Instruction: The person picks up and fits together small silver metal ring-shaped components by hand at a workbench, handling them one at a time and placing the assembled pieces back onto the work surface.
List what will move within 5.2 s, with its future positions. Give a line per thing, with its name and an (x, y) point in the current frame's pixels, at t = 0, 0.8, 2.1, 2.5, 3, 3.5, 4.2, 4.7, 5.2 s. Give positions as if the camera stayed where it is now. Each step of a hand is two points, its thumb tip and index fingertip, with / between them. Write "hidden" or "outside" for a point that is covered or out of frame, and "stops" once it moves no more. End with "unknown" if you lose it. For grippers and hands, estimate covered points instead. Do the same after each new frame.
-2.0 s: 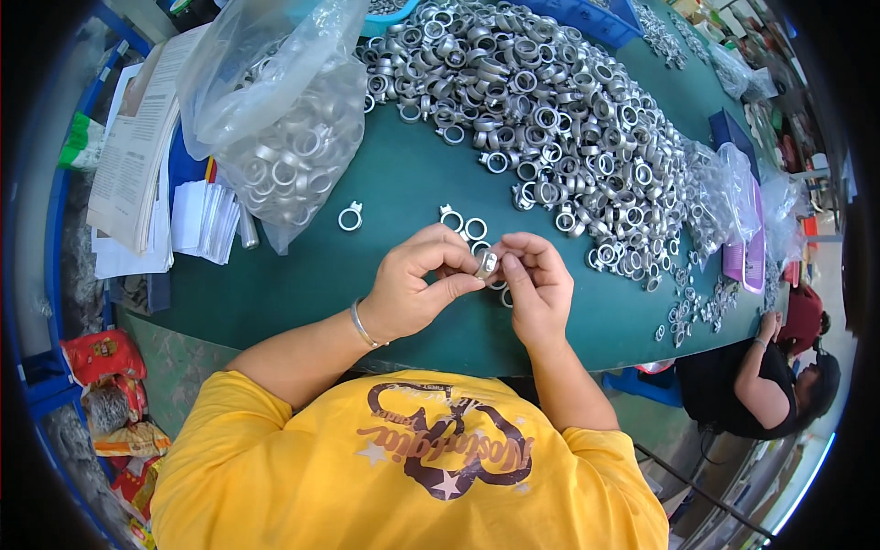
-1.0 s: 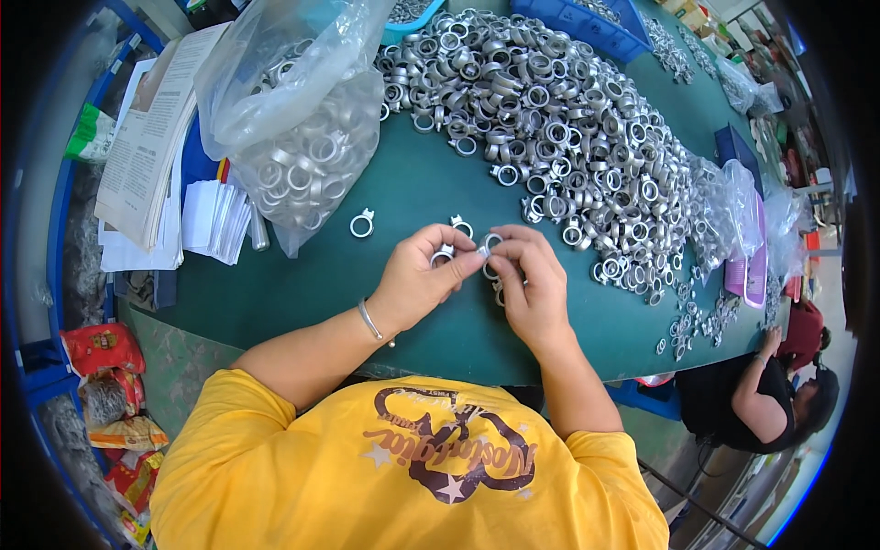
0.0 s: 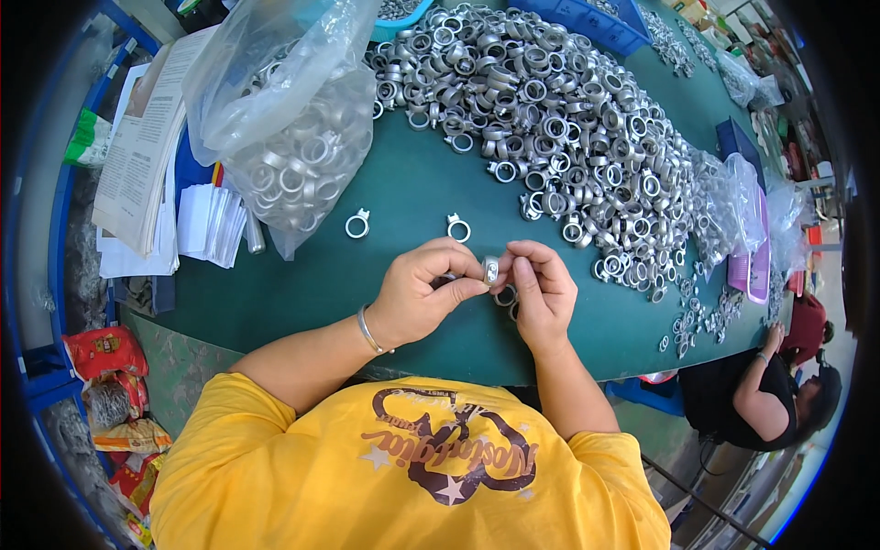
silver metal ring: (491, 271) (501, 268) (445, 256) (441, 272) (451, 290) (445, 279) hidden hidden hidden
silver metal ring: hidden hidden (493, 256) (487, 263) (494, 277) (501, 270) (457, 261) hidden hidden
silver metal ring: hidden hidden hidden hidden hidden hidden (522, 278) (493, 275) (496, 268)
left hand: (481, 286)/(479, 280) (476, 268)/(487, 262) (450, 246)/(459, 238) (480, 278)/(481, 277) (485, 295)/(482, 286) (480, 281)/(478, 278) (460, 248)/(474, 251) (487, 292)/(485, 286) (482, 293)/(481, 282)
right hand: (518, 263)/(511, 249) (501, 286)/(516, 260) (499, 272)/(500, 262) (498, 279)/(499, 269) (508, 268)/(494, 255) (516, 279)/(510, 253) (540, 265)/(547, 257) (504, 272)/(509, 262) (490, 289)/(496, 258)

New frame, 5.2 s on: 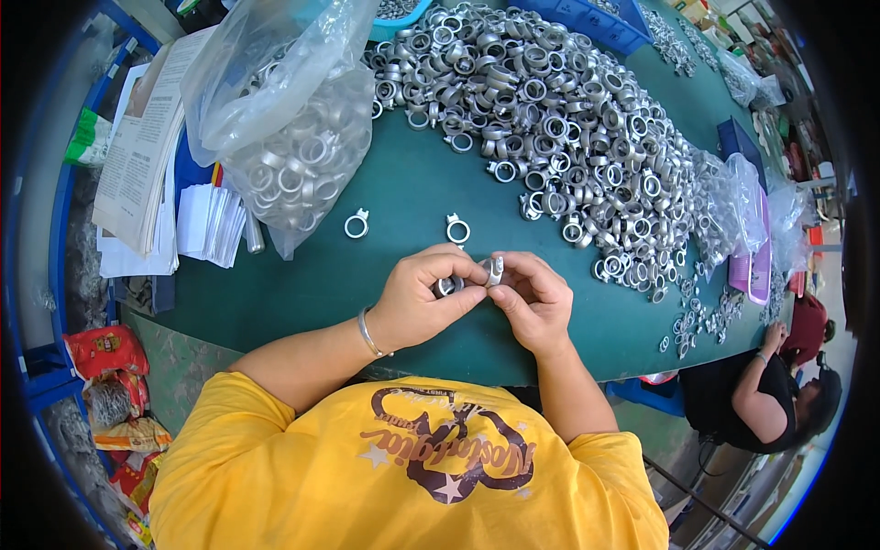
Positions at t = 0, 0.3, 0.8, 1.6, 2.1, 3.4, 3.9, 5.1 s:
silver metal ring: hidden hidden hidden (511, 279) (501, 288) (469, 290) (453, 291) (456, 315)
silver metal ring: (520, 312) (520, 312) (520, 312) (520, 312) (520, 312) (520, 312) (510, 306) (499, 312)
handful of silver rings: (445, 286) (446, 283) (449, 295) outside hidden hidden hidden hidden
left hand: (481, 293)/(480, 282) (480, 290)/(481, 278) (470, 262)/(487, 260) outside (477, 297)/(480, 282) (471, 288)/(487, 268) (466, 289)/(471, 273) (489, 326)/(487, 320)
right hand: (488, 289)/(494, 258) (488, 287)/(497, 256) (490, 300)/(506, 289) (514, 277)/(511, 274) (508, 284)/(505, 275) (542, 292)/(548, 285) (516, 300)/(507, 301) (503, 305)/(505, 295)

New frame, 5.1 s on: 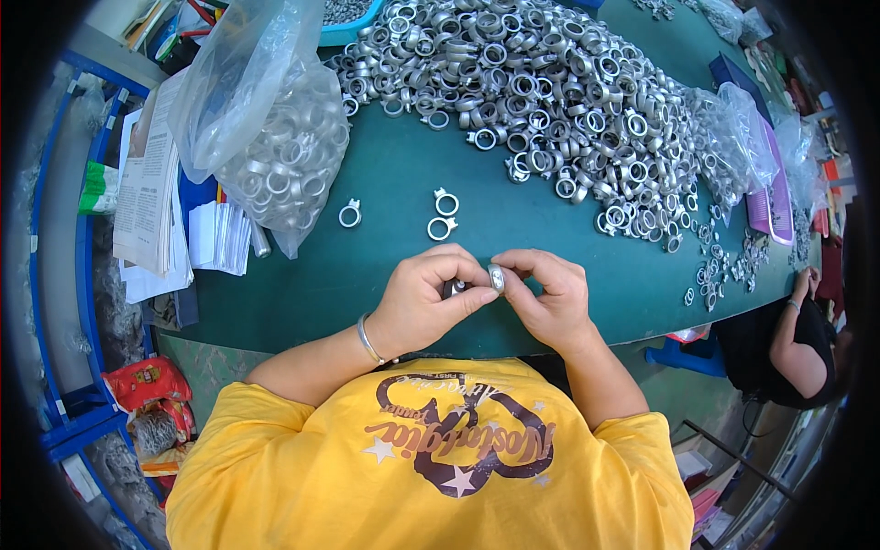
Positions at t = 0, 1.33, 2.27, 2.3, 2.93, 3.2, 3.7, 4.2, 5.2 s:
silver metal ring: (457, 287) (413, 238) (421, 259) (421, 259) hidden hidden hidden hidden hidden
silver metal ring: (440, 228) (455, 229) (468, 237) (470, 238) (413, 235) hidden hidden hidden hidden
silver metal ring: (447, 203) (447, 203) (447, 203) (447, 203) (447, 203) (445, 209) (454, 229) (462, 233) hidden
silver metal ring: (351, 214) (351, 214) (351, 214) (351, 214) (351, 214) (351, 214) (351, 214) (351, 214) (441, 192)
handful of silver rings: hidden hidden hidden hidden (412, 251) (402, 229) (411, 251) (414, 250) (437, 255)
left hand: (489, 294)/(485, 288) (440, 229)/(437, 226) (459, 257)/(452, 245) (458, 257)/(453, 245) (405, 204)/(427, 213) (426, 217)/(430, 217) (452, 249)/(445, 239) (450, 249)/(443, 238) (466, 255)/(465, 256)
right hand: (501, 271)/(500, 260) (472, 245)/(473, 232) (483, 260)/(489, 215) (484, 258)/(492, 213) (472, 205)/(471, 194) (461, 220)/(458, 209) (478, 223)/(472, 210) (477, 240)/(467, 212) (456, 202)/(450, 196)

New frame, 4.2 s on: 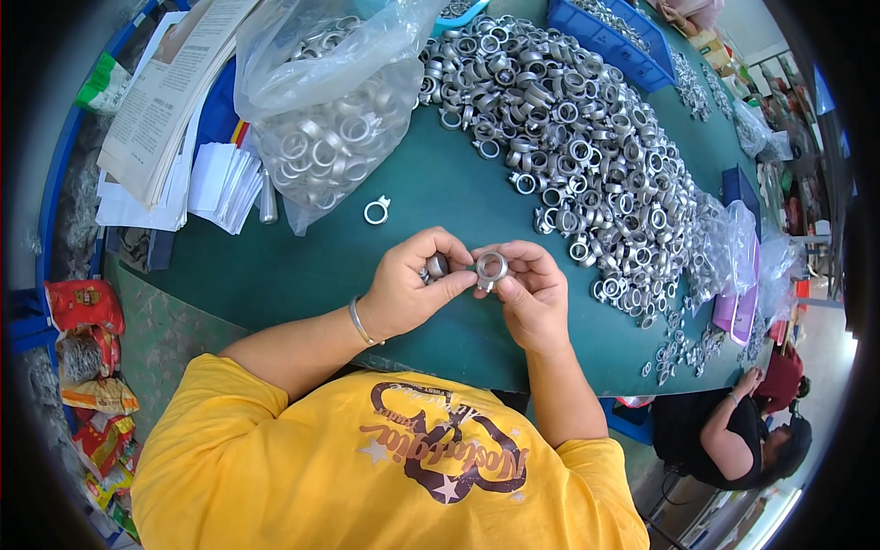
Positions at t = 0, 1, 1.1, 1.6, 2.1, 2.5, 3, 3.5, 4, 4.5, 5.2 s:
silver metal ring: (377, 212) (475, 219) (490, 237) (482, 265) (489, 273) (483, 268) hidden hidden hidden hidden hidden
handful of silver rings: (435, 268) (452, 278) (440, 262) (438, 276) (438, 275) (435, 283) (350, 43) hidden hidden hidden hidden
left hand: (471, 277)/(468, 265) (481, 287)/(478, 286) (471, 268)/(470, 266) (471, 284)/(469, 275) (473, 285)/(469, 274) (461, 256)/(473, 263) (408, 38)/(410, 14) (463, 44)/(474, 30) (503, 195)/(527, 177) (507, 256)/(514, 247) (506, 269)/(509, 263)
right hand: (501, 278)/(498, 248) (483, 233)/(480, 225) (497, 247)/(493, 238) (499, 267)/(501, 252) (497, 288)/(500, 259) (484, 284)/(492, 266) (546, 264)/(546, 257) (534, 254)/(539, 236) (520, 250)/(534, 219) (523, 289)/(531, 260) (537, 266)/(537, 262)

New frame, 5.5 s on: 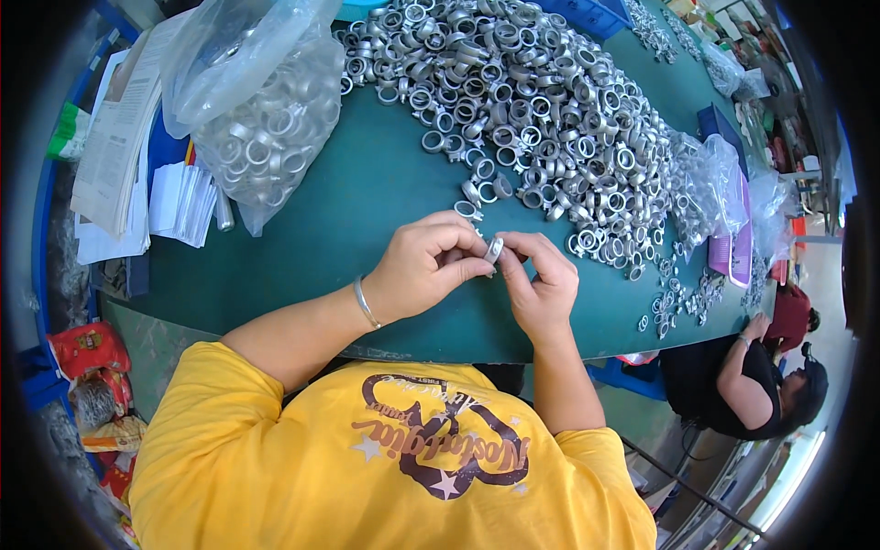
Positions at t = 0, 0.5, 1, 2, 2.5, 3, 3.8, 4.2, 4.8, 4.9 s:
silver metal ring: (494, 250) (499, 265) (503, 264) (466, 215) (475, 198) (468, 210) (478, 227) (481, 227) (445, 227) (420, 206)
left hand: (485, 268)/(482, 254) (486, 279)/(487, 270) (485, 274)/(479, 261) (463, 225)/(464, 210) (461, 212)/(459, 210) (456, 220)/(458, 216) (468, 241)/(466, 232) (466, 240)/(465, 231) (445, 192)/(468, 194) (427, 175)/(444, 182)
right hand: (502, 249)/(502, 238) (518, 249)/(501, 239) (522, 264)/(509, 244) (498, 199)/(504, 198) (475, 221)/(475, 214) (471, 227)/(474, 216) (497, 208)/(472, 209) (492, 214)/(475, 207) (485, 224)/(492, 208) (506, 201)/(511, 191)

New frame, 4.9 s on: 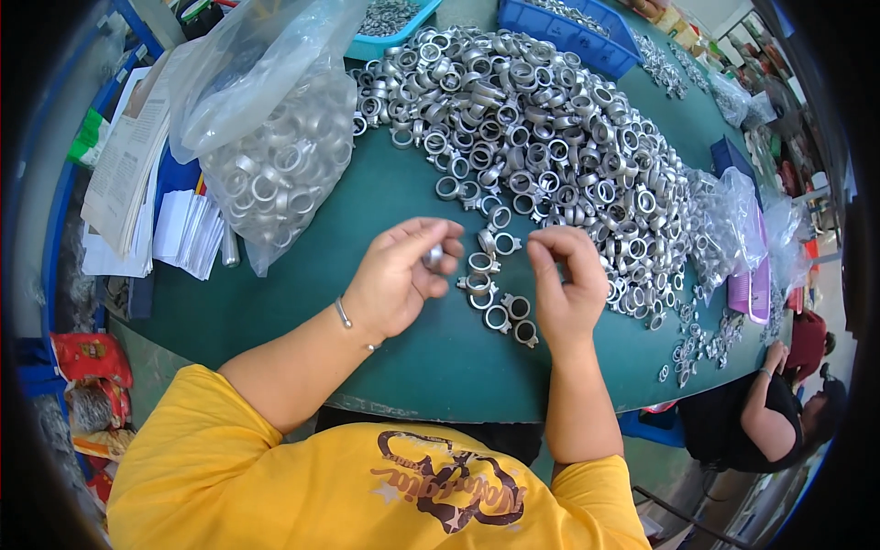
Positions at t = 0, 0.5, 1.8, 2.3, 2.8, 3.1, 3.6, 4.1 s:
silver metal ring: (433, 256) (440, 259) (437, 276) (452, 291) hidden hidden hidden hidden
silver metal ring: (488, 242) (484, 253) (492, 265) (468, 281) (437, 265) (436, 273) (441, 275) (427, 266)
silver metal ring: (505, 243) (505, 243) hidden hidden (493, 251) (481, 254) (490, 262) (491, 263)
left hand: (441, 224)/(459, 231) (472, 256)/(472, 254) (475, 279)/(467, 269) (462, 247)/(484, 259) (475, 265)/(473, 258) (479, 281)/(475, 270) (477, 282)/(473, 268) (466, 257)/(468, 250)
right hand: (524, 251)/(529, 240) (486, 271)/(492, 258) (505, 274)/(499, 243) (511, 259)/(516, 249) (501, 266)/(502, 255) (503, 259)/(498, 246) (486, 282)/(490, 245) (492, 277)/(510, 252)

